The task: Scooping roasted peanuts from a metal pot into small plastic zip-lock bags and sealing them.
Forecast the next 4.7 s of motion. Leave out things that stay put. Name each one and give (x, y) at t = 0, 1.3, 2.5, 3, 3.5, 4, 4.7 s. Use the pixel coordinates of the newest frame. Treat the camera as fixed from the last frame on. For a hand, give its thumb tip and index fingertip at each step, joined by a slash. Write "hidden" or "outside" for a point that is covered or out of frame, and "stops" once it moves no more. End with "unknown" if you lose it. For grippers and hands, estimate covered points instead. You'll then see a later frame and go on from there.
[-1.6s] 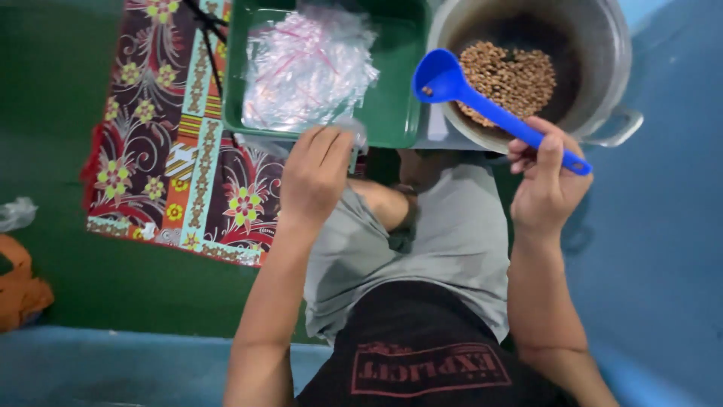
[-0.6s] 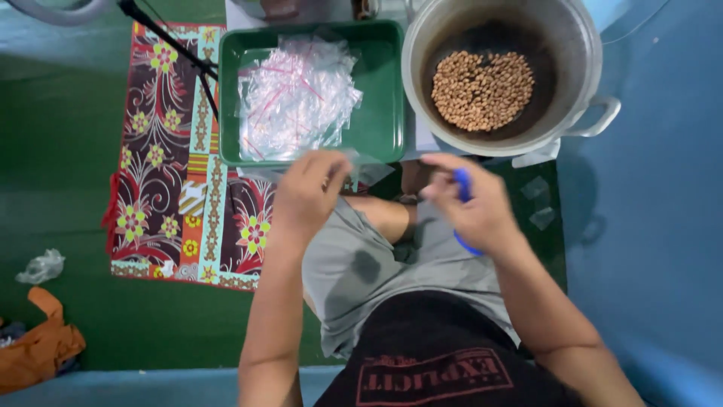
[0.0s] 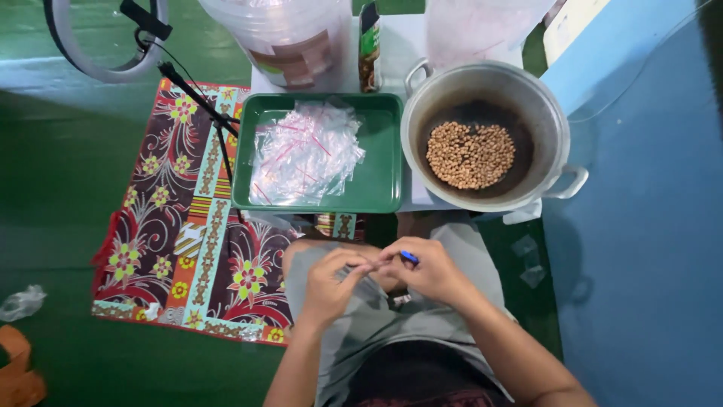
blue plastic ladle: (409, 259) (438, 266) (388, 343) (406, 349) (478, 303) (447, 304) (415, 284)
left hand: (372, 266)/(370, 264) (374, 276)/(364, 267) (381, 301)/(382, 288) (368, 302)/(369, 291) (315, 182)/(314, 174) (329, 172)/(324, 173) (357, 244)/(357, 246)
right hand: (382, 269)/(383, 262) (397, 246)/(401, 246) outside outside (431, 308)/(429, 301) (401, 311)/(398, 308) (382, 297)/(391, 255)

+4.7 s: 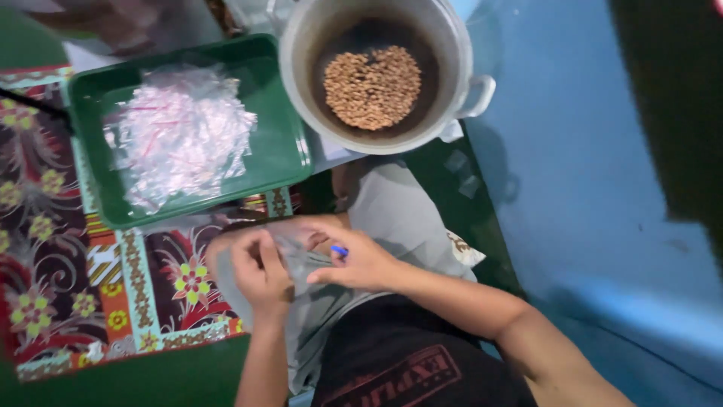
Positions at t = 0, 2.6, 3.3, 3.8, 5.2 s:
blue plastic ladle: (340, 252) (380, 243) (398, 73) (390, 93) (385, 103)
small clear zip-lock bag: (289, 243) hidden (295, 260) (208, 232) (241, 166)
left hand: (265, 234)/(266, 236) (291, 305)/(298, 289) (291, 272)/(286, 262) (208, 246)/(202, 240) (237, 176)/(232, 162)
right hand: (309, 280)/(305, 232) (335, 281)/(323, 275) (408, 94)/(407, 75) (405, 109)/(400, 95) (404, 114)/(397, 103)

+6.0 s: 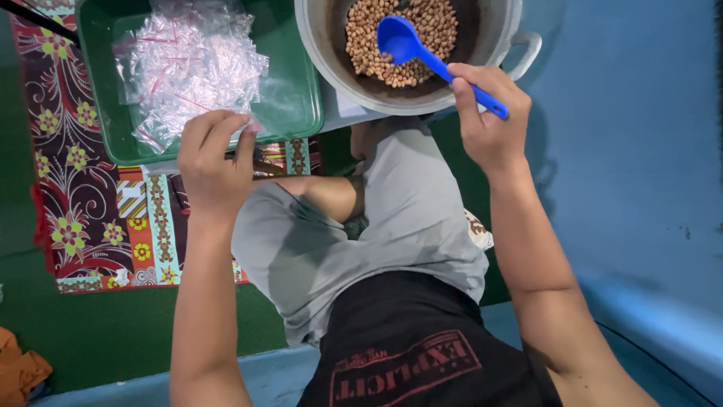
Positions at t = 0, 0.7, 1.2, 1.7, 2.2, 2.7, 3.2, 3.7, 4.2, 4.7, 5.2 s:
blue plastic ladle: (436, 64) (421, 55) (417, 66) (438, 42) (427, 53) (439, 45) (443, 46) (450, 43) (336, 68) (309, 96) (368, 145)
small clear zip-lock bag: (258, 123) (256, 105) (255, 116) (257, 111) (265, 114) (267, 119) (268, 118) (262, 114) (249, 86) (244, 96) (267, 124)
left hand: (249, 132)/(246, 119) (255, 106)/(251, 103) (251, 112)/(247, 107) (248, 120)/(245, 103) (254, 120)/(249, 107) (260, 124)/(255, 112) (258, 122)/(253, 112) (253, 119)/(249, 108) (258, 91)/(240, 88) (245, 93)/(233, 91) (251, 124)/(248, 121)
right hand: (456, 82)/(452, 72) (455, 65)/(444, 56) (440, 64)/(431, 62) (446, 67)/(447, 50) (450, 64)/(447, 54) (457, 63)/(456, 51) (462, 64)/(462, 52) (469, 60)/(468, 48) (379, 94)/(367, 75) (358, 158)/(342, 122) (323, 151)/(324, 121)

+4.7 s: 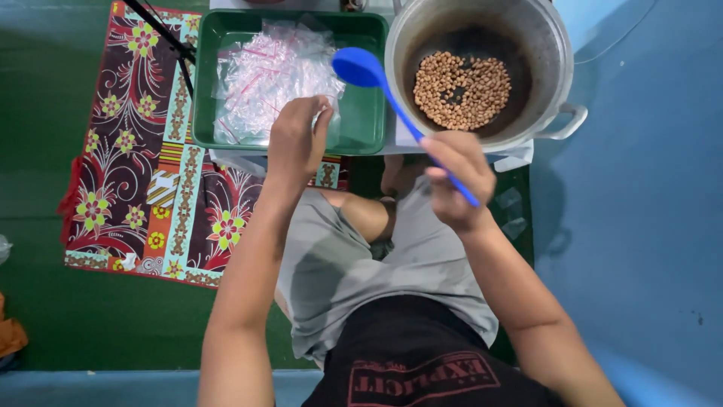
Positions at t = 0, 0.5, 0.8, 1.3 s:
blue plastic ladle: (402, 116) (432, 168) (404, 183) (417, 191)
small clear zip-lock bag: (332, 111) (349, 135) (355, 164) (372, 197)
left hand: (334, 108)/(325, 105) (337, 132)/(334, 130) (352, 154)/(356, 151) (360, 200)/(367, 182)
right hand: (431, 172)/(421, 142) (392, 165)/(399, 142) (368, 172)/(367, 159) (383, 196)/(382, 188)

